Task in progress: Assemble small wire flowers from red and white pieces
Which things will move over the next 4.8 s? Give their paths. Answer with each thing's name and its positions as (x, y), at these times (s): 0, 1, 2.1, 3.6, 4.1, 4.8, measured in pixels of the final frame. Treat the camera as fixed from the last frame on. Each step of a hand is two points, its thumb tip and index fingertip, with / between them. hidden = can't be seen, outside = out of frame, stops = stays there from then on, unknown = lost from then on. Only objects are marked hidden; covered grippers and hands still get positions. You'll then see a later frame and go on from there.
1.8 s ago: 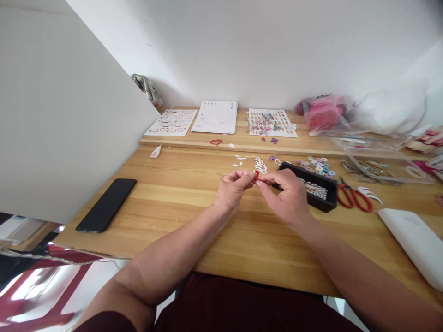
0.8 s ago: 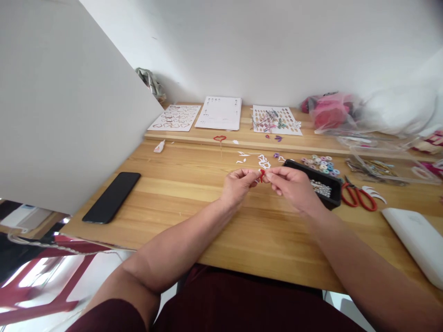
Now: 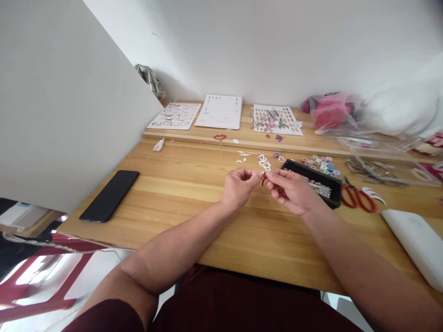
right hand: (264, 174)/(267, 179) (261, 173)/(266, 179) (270, 180)/(270, 179) (272, 179)/(273, 181) (270, 178)/(279, 183) (289, 182)/(285, 179)

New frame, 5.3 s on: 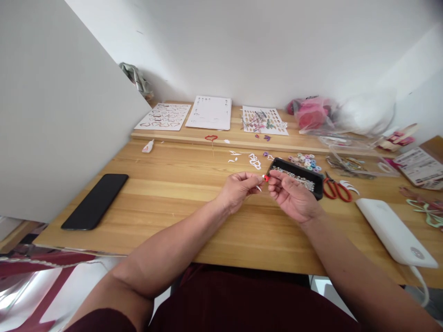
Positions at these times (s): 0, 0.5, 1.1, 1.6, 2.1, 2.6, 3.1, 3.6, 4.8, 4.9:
small red and white wire flower: (267, 178) (268, 181) (268, 178) (259, 167) (256, 163) (264, 173) (257, 165) (264, 172) (257, 167) (254, 164)
left hand: (266, 178)/(260, 182) (268, 180)/(262, 184) (268, 176)/(260, 183) (259, 165)/(254, 171) (256, 161)/(250, 168) (262, 169)/(256, 174) (256, 161)/(250, 168) (263, 169)/(256, 174) (257, 162)/(251, 168) (253, 161)/(248, 167)
right hand: (281, 179)/(272, 174) (272, 179)/(275, 179) (301, 165)/(292, 165) (257, 173)/(257, 174) (261, 183)/(257, 181) (273, 158)/(270, 159) (252, 178)/(257, 185) (265, 156)/(269, 161) (253, 173)/(259, 177) (250, 177)/(256, 182)

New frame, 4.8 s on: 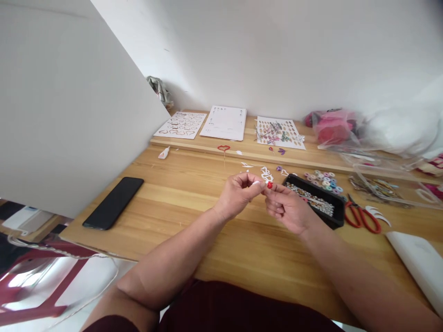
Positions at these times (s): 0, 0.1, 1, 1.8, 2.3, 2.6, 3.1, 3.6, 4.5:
right hand: (265, 192)/(271, 195) (261, 196)/(268, 202) (266, 194)/(271, 199) (277, 179)/(278, 182) (259, 200)/(265, 207) (275, 184)/(278, 191) (266, 190)/(271, 193) (272, 185)/(277, 191) (272, 187)/(275, 195)

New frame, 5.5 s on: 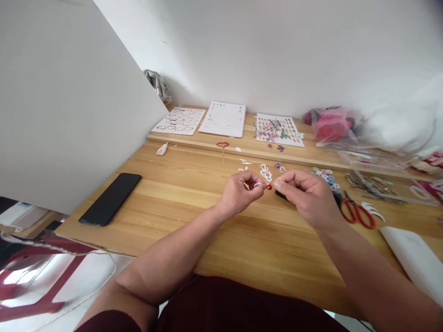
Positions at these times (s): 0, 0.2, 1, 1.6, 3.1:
left hand: (267, 185)/(263, 188) (272, 188)/(264, 191) (270, 187)/(264, 190) (276, 187)/(265, 190) (272, 186)/(262, 190)
right hand: (274, 182)/(277, 190) (275, 174)/(279, 178) (273, 182)/(276, 190) (271, 184)/(276, 186) (274, 172)/(276, 176)

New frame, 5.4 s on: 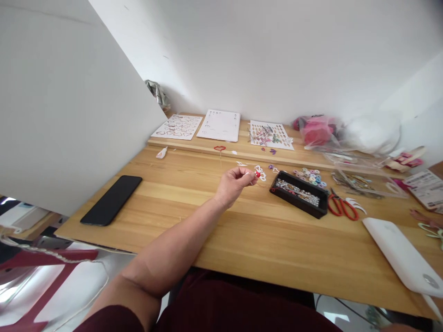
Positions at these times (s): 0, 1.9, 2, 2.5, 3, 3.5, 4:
small red and white wire flower: (258, 174) (255, 159) (257, 157) (264, 137) (266, 136) (263, 137) (269, 146)
left hand: (258, 172)/(253, 177) (254, 159)/(249, 165) (256, 154)/(251, 161) (267, 132)/(260, 141) (265, 131)/(259, 140) (264, 134)/(257, 143) (267, 143)/(262, 149)

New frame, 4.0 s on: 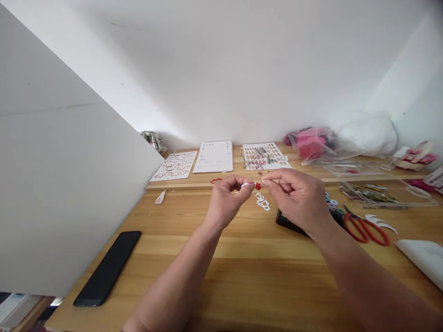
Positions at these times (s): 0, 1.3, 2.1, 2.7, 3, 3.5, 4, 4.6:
small red and white wire flower: (258, 185) (248, 178) (261, 190) (249, 180) (261, 194) (259, 191) (248, 180) (260, 193)
left hand: (255, 183)/(252, 187) (246, 176)/(243, 180) (260, 189)/(254, 191) (248, 178)/(244, 182) (259, 190)/(256, 193) (258, 187)/(253, 191) (247, 179)/(245, 182) (260, 190)/(254, 193)
right hand: (267, 181)/(263, 182) (255, 191)/(260, 198) (262, 182)/(265, 185) (257, 188)/(260, 195) (266, 181)/(265, 184) (259, 187)/(262, 189) (251, 192)/(257, 201) (260, 182)/(265, 186)

